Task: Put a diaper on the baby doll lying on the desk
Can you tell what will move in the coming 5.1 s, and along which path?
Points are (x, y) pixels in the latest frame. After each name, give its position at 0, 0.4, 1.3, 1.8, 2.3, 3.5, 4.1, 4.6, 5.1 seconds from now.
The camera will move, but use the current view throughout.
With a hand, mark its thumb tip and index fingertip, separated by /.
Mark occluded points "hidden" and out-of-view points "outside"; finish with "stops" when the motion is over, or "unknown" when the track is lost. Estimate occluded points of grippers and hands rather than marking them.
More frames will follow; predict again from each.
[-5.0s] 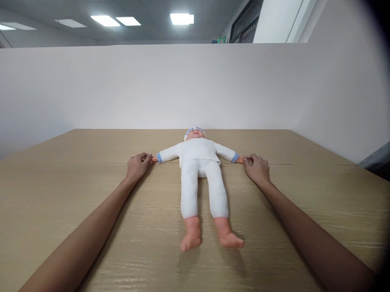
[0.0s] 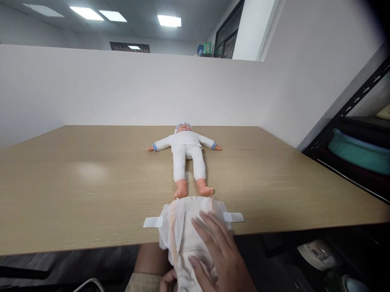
baby doll in white outfit: (186, 145) (186, 145) (182, 139) (179, 135) (180, 136) (183, 145) (184, 158) stops
white disposable diaper: (194, 247) (191, 245) (190, 217) (187, 187) (184, 164) (184, 165) (185, 162) (183, 149) (183, 163)
right hand: (198, 253)/(193, 223) (186, 236)/(176, 208) (184, 218)/(175, 195) unknown

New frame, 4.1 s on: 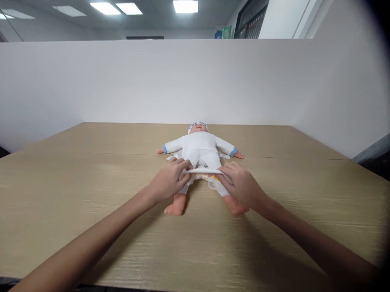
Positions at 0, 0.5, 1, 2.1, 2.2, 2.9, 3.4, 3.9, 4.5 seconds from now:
white disposable diaper: (203, 174) (199, 154) (200, 173) (201, 179) (200, 180) (201, 180) (200, 178) (198, 180) (200, 182)
left hand: (191, 173)/(190, 175) (193, 136)/(191, 139) (188, 157)/(189, 156) (222, 161)/(216, 158) (224, 166)/(217, 158) (224, 173)/(218, 158) (212, 170)/(210, 148) (173, 173)/(168, 171) (191, 156)/(186, 164)

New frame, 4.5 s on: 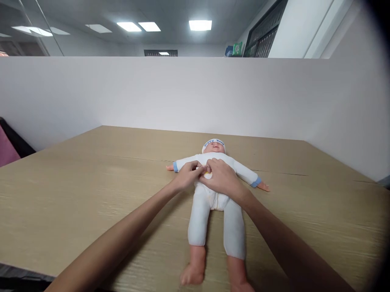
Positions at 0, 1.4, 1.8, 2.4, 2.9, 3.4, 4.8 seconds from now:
white disposable diaper: (214, 193) (217, 189) (217, 185) (217, 187) (217, 188) (216, 188) (212, 185)
left hand: (208, 166)/(201, 174) (213, 214)/(206, 216) (217, 204)/(203, 206) (213, 205)/(208, 206) (212, 199)/(201, 188) (212, 194)/(210, 194) (194, 166)/(188, 159)
right hand: (201, 174)/(209, 173) (227, 225)/(227, 227) (221, 209)/(223, 212) (221, 220)/(219, 206) (230, 200)/(236, 199) (226, 199)/(228, 206) (235, 167)/(235, 162)

